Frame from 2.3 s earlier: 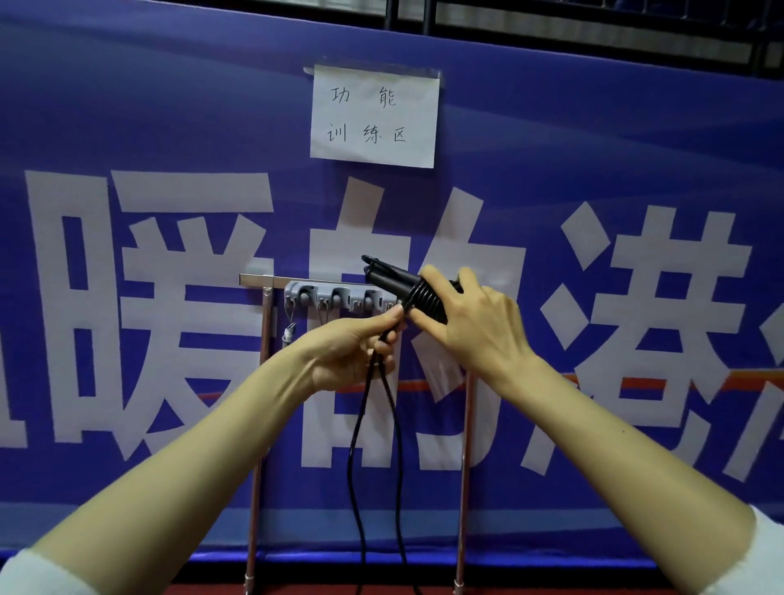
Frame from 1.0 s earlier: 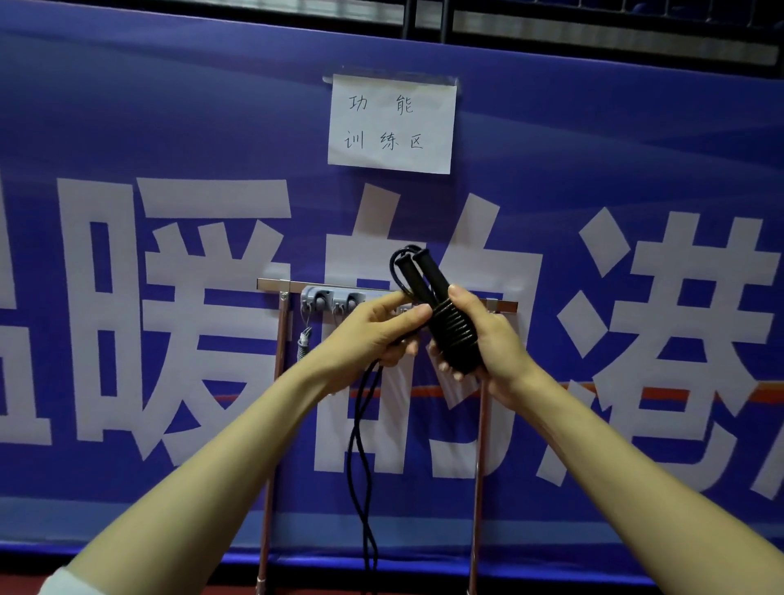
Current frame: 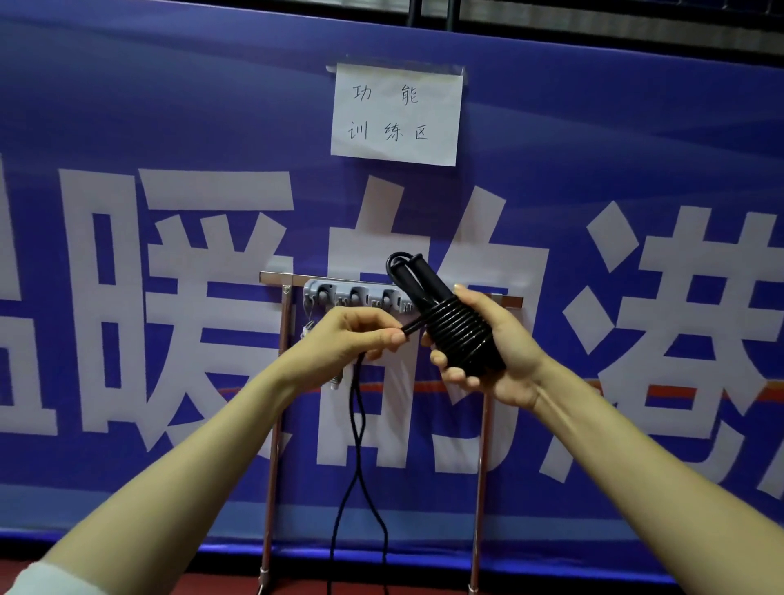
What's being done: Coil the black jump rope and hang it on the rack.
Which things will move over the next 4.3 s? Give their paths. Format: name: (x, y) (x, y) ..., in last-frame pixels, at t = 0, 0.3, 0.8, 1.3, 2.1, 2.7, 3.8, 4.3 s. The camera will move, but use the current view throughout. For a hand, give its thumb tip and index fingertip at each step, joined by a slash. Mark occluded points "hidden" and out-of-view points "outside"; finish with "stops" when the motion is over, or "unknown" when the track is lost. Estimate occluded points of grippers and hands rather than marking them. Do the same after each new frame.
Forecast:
black jump rope: (453, 324) (445, 347) (442, 401) (444, 319) (459, 304) (455, 314) (469, 303) (458, 324)
left hand: (409, 340)/(408, 340) (424, 357)/(422, 357) (419, 366)/(422, 367) (425, 308)/(441, 336) (443, 299)/(451, 325) (432, 297)/(441, 314) (438, 316)/(446, 325) (445, 324)/(458, 311)
right hand: (450, 288)/(419, 342) (437, 314)/(408, 375) (407, 388)/(415, 397) (428, 335)/(437, 300) (443, 318)/(465, 275) (442, 332)/(461, 294) (451, 310)/(456, 275) (456, 310)/(445, 308)

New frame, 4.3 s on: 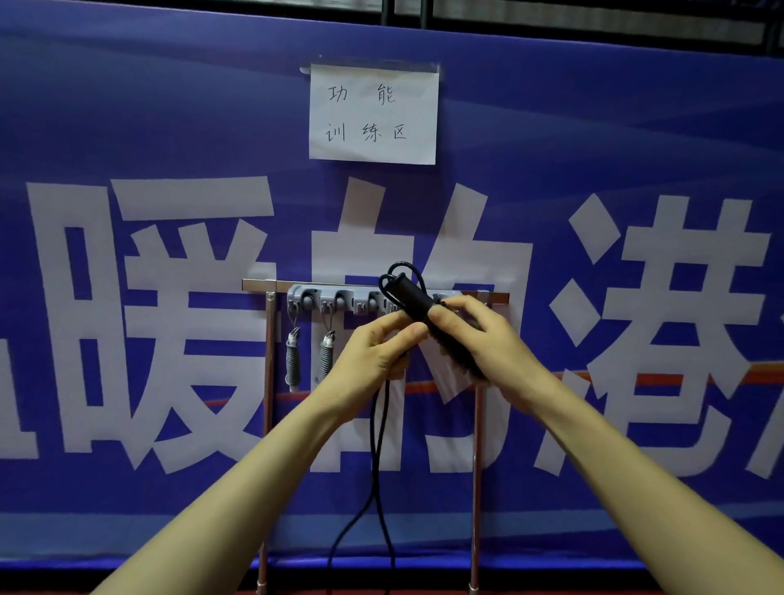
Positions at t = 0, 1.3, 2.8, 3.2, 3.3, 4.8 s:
black jump rope: (439, 325) (450, 355) (429, 322) (438, 348) (439, 354) (437, 429)
left hand: (425, 326)/(439, 312) (407, 359)/(419, 362) (409, 328)/(409, 340) (406, 330)/(416, 317) (404, 338)/(415, 325) (411, 375)/(411, 377)
right hand: (435, 312)/(426, 309) (434, 317)/(408, 369) (415, 323)/(416, 289) (422, 309)/(412, 338) (419, 312)/(408, 346) (385, 428)/(413, 433)

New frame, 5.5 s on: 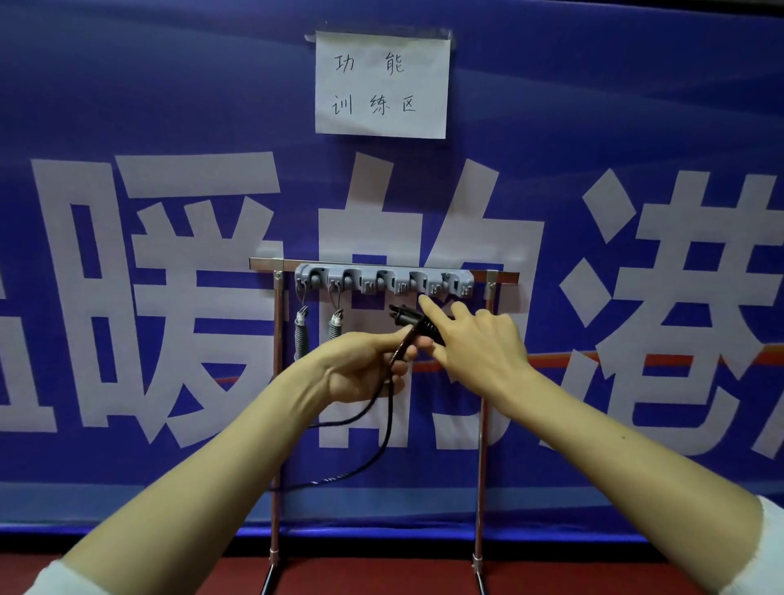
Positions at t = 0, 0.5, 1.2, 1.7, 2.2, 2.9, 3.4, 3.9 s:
black jump rope: (426, 328) (435, 322) (440, 318) (442, 338) (443, 344) (452, 333) (458, 368) (438, 359)
left hand: (415, 328)/(433, 347) (425, 321)/(433, 336) (414, 320)/(414, 330) (423, 316)/(437, 321) (425, 320)/(431, 327) (407, 318)/(426, 317) (400, 359)/(413, 356) (422, 323)/(420, 321)
right hand: (415, 333)/(417, 281) (418, 324)/(428, 266) (420, 320)/(421, 286) (424, 314)/(432, 324) (419, 316)/(413, 321) (434, 281)/(416, 316) (428, 324)/(413, 371) (409, 353)/(435, 373)

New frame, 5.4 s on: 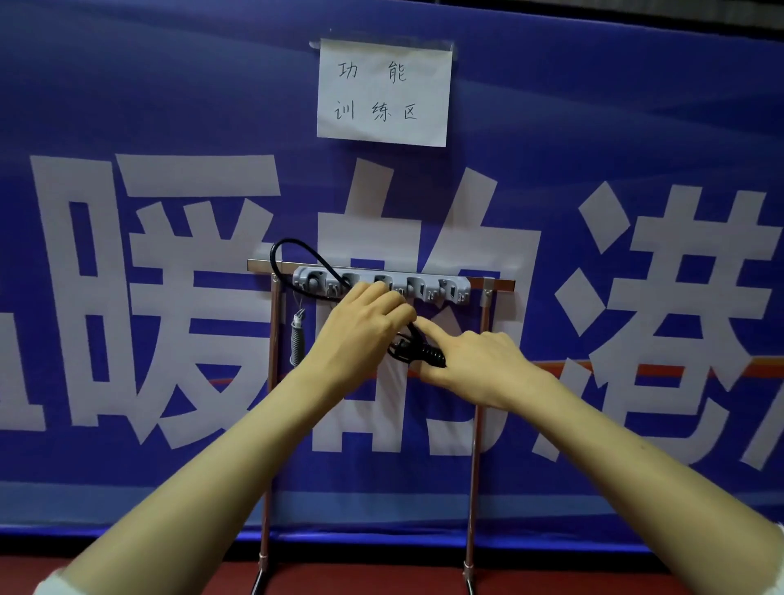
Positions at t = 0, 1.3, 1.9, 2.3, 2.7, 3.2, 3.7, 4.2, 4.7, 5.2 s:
black jump rope: (428, 352) (411, 323) (400, 344) (395, 354) (390, 384) (388, 388) (384, 402) (380, 403) (384, 403) (379, 388)
left hand: (385, 339)/(402, 321) (396, 332)/(406, 320) (406, 315)/(405, 319) (386, 308)/(397, 306) (397, 335)/(406, 333) (392, 333)/(399, 338) (415, 360)/(402, 351) (426, 351)/(415, 353) (414, 369)/(422, 367) (426, 350)/(405, 348)
right hand: (411, 355)/(413, 306) (405, 324)/(421, 313) (389, 357)/(406, 327) (416, 314)/(414, 323) (416, 306)/(410, 327) (405, 313)/(388, 317) (396, 330)/(386, 327) (390, 333)/(404, 333) (386, 334)/(406, 341) (407, 316)/(405, 320)

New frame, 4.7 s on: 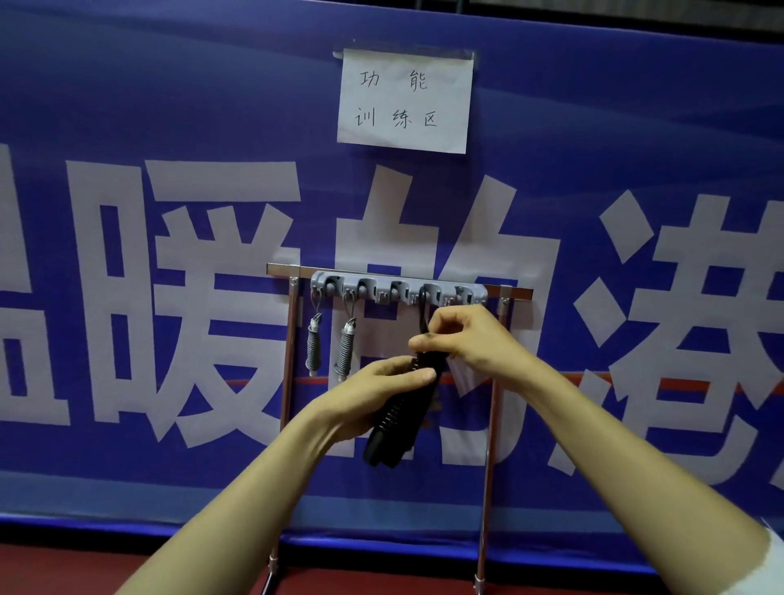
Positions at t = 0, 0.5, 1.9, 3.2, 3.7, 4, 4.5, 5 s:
black jump rope: (403, 410) (398, 394) (405, 367) (400, 368) (405, 374) (405, 379) (398, 379) (405, 374)
left hand: (434, 376)/(442, 375) (446, 358)/(424, 355) (440, 349)/(426, 329) (430, 369)/(437, 336) (429, 383)/(434, 351) (426, 387)/(426, 360) (420, 387)/(417, 369) (410, 387)/(403, 369)
right hand: (407, 341)/(426, 348) (428, 322)/(426, 327) (457, 314)/(448, 287) (445, 333)/(431, 323) (424, 337)/(407, 321) (414, 344)/(414, 343) (418, 320)/(427, 326) (435, 295)/(434, 300)

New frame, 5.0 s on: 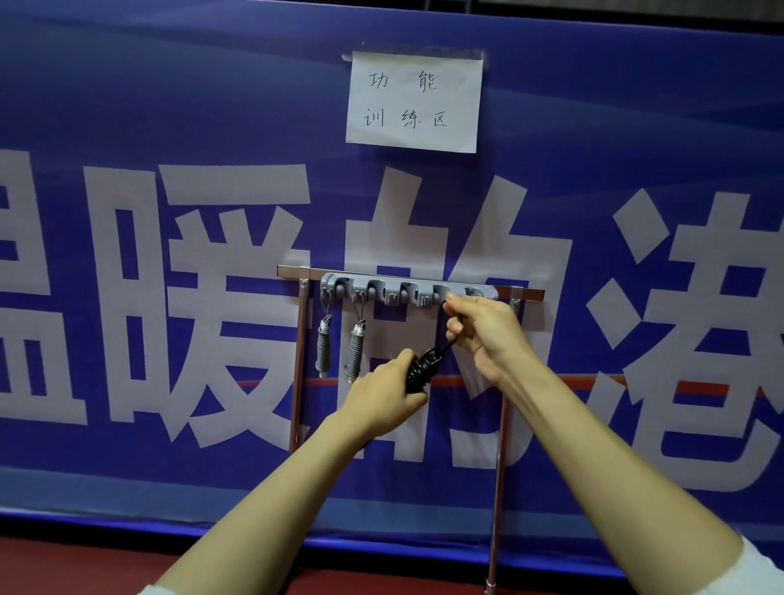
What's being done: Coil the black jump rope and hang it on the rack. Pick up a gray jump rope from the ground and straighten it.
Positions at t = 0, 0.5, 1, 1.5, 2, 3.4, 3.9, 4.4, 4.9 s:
black jump rope: (415, 377) (395, 374) (366, 379) (384, 347) (385, 355) hidden hidden hidden hidden
left hand: (421, 390)/(414, 371) (432, 367)/(411, 350) (383, 315)/(382, 320) (387, 295)/(386, 299) (385, 318)/(384, 315) outside outside outside outside
right hand: (445, 297)/(445, 302) (408, 285)/(404, 290) (389, 316)/(391, 307) (399, 294)/(401, 292) (397, 312)/(399, 306) outside outside outside outside

